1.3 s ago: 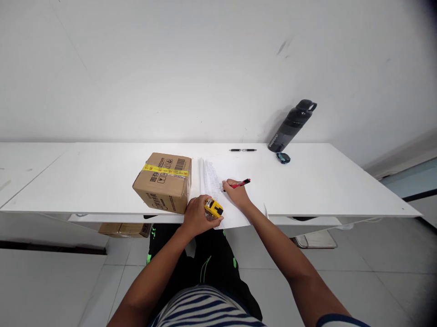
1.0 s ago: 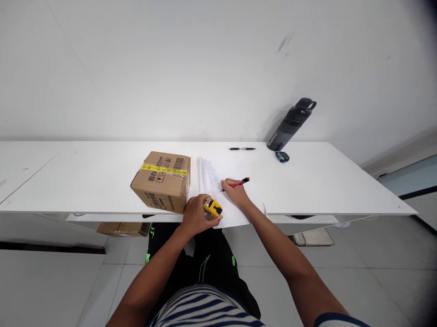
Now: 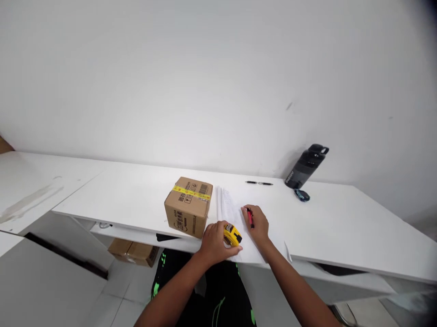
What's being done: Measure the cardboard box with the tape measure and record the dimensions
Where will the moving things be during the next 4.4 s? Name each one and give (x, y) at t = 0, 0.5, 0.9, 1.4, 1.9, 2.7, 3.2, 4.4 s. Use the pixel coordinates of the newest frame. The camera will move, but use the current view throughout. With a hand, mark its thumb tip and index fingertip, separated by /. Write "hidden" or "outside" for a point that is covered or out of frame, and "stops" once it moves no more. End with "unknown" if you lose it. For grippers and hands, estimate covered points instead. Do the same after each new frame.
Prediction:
small cardboard box with yellow tape: (188, 206) (188, 206) (188, 206) (191, 214) (195, 219) stops
yellow tape measure: (232, 235) (225, 243) (225, 249) (231, 231) (223, 230) (252, 200) (232, 198) (195, 227)
red pen: (251, 217) (235, 208) stops
left hand: (239, 250)/(229, 226) (220, 254)/(219, 231) (206, 230)/(190, 202) (184, 207)/(177, 197) (199, 217)/(195, 236) (172, 192)/(165, 203) (181, 197)/(171, 207) (204, 181)/(196, 186)
right hand: (244, 209)/(242, 208) (252, 238)/(231, 219) (224, 265)/(226, 240) (233, 241)/(233, 227) (216, 241)/(225, 221) (250, 205)/(255, 188) (233, 204)/(240, 189) (181, 231)/(194, 215)

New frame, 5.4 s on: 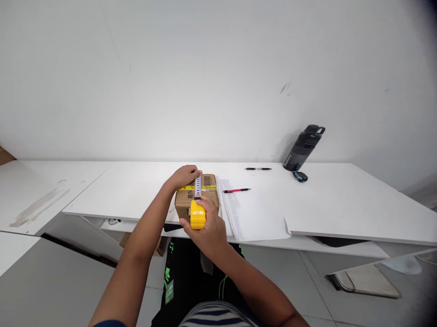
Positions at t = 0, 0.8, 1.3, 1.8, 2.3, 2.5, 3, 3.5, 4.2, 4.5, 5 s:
small cardboard box with yellow tape: (197, 197) (178, 199) (188, 203) (191, 205) (194, 200) (194, 200) (194, 200) (194, 200) (194, 198) (194, 198) (187, 190)
yellow tape measure: (198, 213) (217, 200) (181, 178) (173, 183) (185, 183) (203, 181) (223, 178) (222, 179) (221, 179) (223, 180) (258, 189)
left hand: (203, 172)/(195, 179) (160, 172)/(169, 180) (165, 188)/(169, 185) (177, 196)/(172, 185) (177, 198)/(171, 187) (177, 197)/(172, 187) (178, 196)/(172, 185) (178, 195)/(172, 186) (181, 195)/(179, 182) (191, 196)/(192, 185) (200, 195)/(194, 184)
right hand: (184, 219)/(196, 201) (206, 208)/(222, 186) (180, 186)/(181, 174) (174, 192)/(172, 180) (184, 194)/(185, 183) (202, 190)/(203, 180) (223, 188)/(223, 179) (222, 188)/(220, 178) (223, 188)/(220, 178) (222, 189)/(221, 179) (254, 197)/(258, 188)

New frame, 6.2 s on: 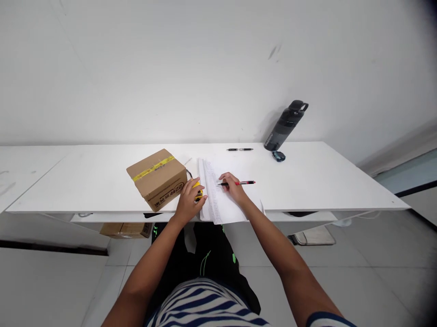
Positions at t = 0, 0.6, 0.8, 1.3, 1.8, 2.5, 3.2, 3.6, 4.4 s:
small cardboard box with yellow tape: (158, 179) (158, 179) (158, 179) (158, 179) (158, 179) (158, 179) (158, 179) (157, 181) (173, 196)
yellow tape measure: (197, 191) (197, 192) (197, 191) (197, 191) (196, 191) (196, 189) (180, 205) (202, 215) (204, 199)
red pen: (239, 183) (232, 184) (233, 184) (233, 183) (233, 183) (232, 182) (210, 189) stops
left hand: (204, 196)/(204, 190) (204, 197)/(195, 178) (205, 197)/(196, 178) (205, 197)/(196, 178) (207, 198)/(197, 180) (202, 192)/(197, 180) (168, 213)/(175, 190) (172, 200)/(172, 186) (156, 213)/(144, 196)
right hand: (225, 175)/(220, 185) (216, 184)/(222, 192) (216, 183)/(222, 192) (218, 183)/(224, 191) (218, 183)/(225, 191) (219, 183)/(226, 191) (202, 196)/(213, 170) (192, 224)/(201, 203) (204, 204)/(205, 187)

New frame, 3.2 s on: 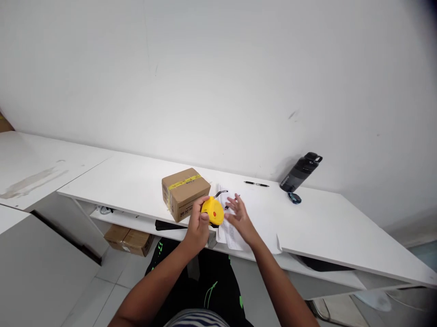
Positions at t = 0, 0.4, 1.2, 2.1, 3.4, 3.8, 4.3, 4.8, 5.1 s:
small cardboard box with yellow tape: (186, 193) (186, 190) (200, 206) stops
yellow tape measure: (213, 211) (229, 224) (233, 211) (216, 208) (213, 225) (243, 195) (236, 194) (233, 200) (207, 221)
left hand: (205, 213)/(208, 198) (210, 203)/(207, 194) (187, 215)/(182, 197) (177, 214)/(178, 209) (196, 223)/(182, 220) (177, 184)/(169, 190) (188, 188)/(185, 188) (182, 173)/(182, 176) (204, 170)/(201, 174)
right hand: (226, 212)/(238, 192) (219, 231)/(230, 214) (235, 214)/(233, 203) (215, 209)/(215, 202) (213, 239)/(208, 221) (239, 200)/(243, 187) (233, 195)/(232, 183) (226, 207)/(233, 190) (203, 222)/(205, 211)

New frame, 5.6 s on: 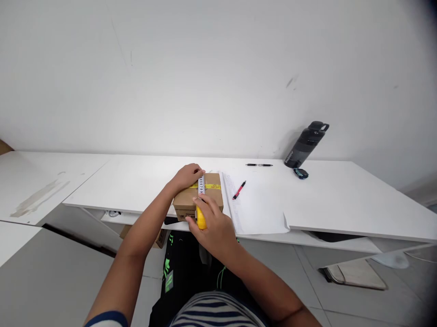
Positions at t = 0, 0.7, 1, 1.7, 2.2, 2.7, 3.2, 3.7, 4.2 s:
small cardboard box with yellow tape: (198, 197) (187, 187) stops
yellow tape measure: (201, 215) (238, 191) (207, 177) (222, 176) (215, 175) (229, 181) (224, 218) (236, 225) (236, 225)
red pen: (239, 190) (239, 190) (239, 190) (239, 190) (239, 190) (239, 190) (239, 190) (239, 181) (257, 197)
left hand: (205, 170)/(202, 175) (177, 202)/(166, 179) (173, 203)/(165, 188) (161, 168)/(155, 178) (177, 174)/(171, 174) (180, 196)/(163, 180) (232, 221)/(232, 216) (244, 237)/(242, 218) (245, 236)/(243, 218)
right hand: (190, 217)/(191, 197) (231, 198)/(247, 182) (210, 185)/(207, 167) (225, 183)/(217, 166) (217, 179)/(208, 164) (230, 191)/(243, 176) (244, 220)/(234, 202) (248, 184)/(243, 182) (240, 192)/(244, 202)

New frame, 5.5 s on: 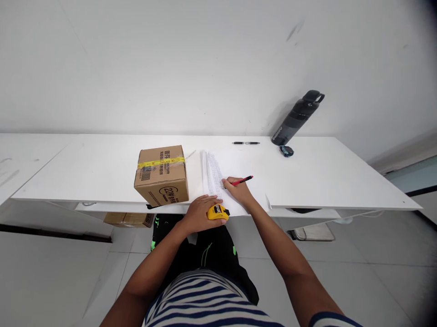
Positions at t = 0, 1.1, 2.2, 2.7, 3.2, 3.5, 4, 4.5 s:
small cardboard box with yellow tape: (162, 175) (162, 175) (162, 175) (162, 175) (162, 175) (162, 175) (162, 175) (158, 183)
yellow tape measure: (218, 213) (218, 213) (196, 207) (206, 165) (192, 159) (192, 174) (164, 198) (179, 187)
red pen: (240, 182) (241, 180) (204, 227) stops
left hand: (225, 223)/(225, 204) (226, 224)/(224, 204) (192, 224)/(183, 194) (104, 168)/(106, 181) (137, 165)/(136, 178) (122, 158)/(120, 173) (162, 145)/(154, 153) (150, 148)/(149, 162)
right hand: (223, 180)/(228, 189) (226, 179)/(229, 189) (197, 222)/(201, 199) (206, 174)/(209, 151) (194, 163)/(193, 148) (189, 185)/(195, 171) (141, 211)/(151, 186) (172, 196)/(178, 174)

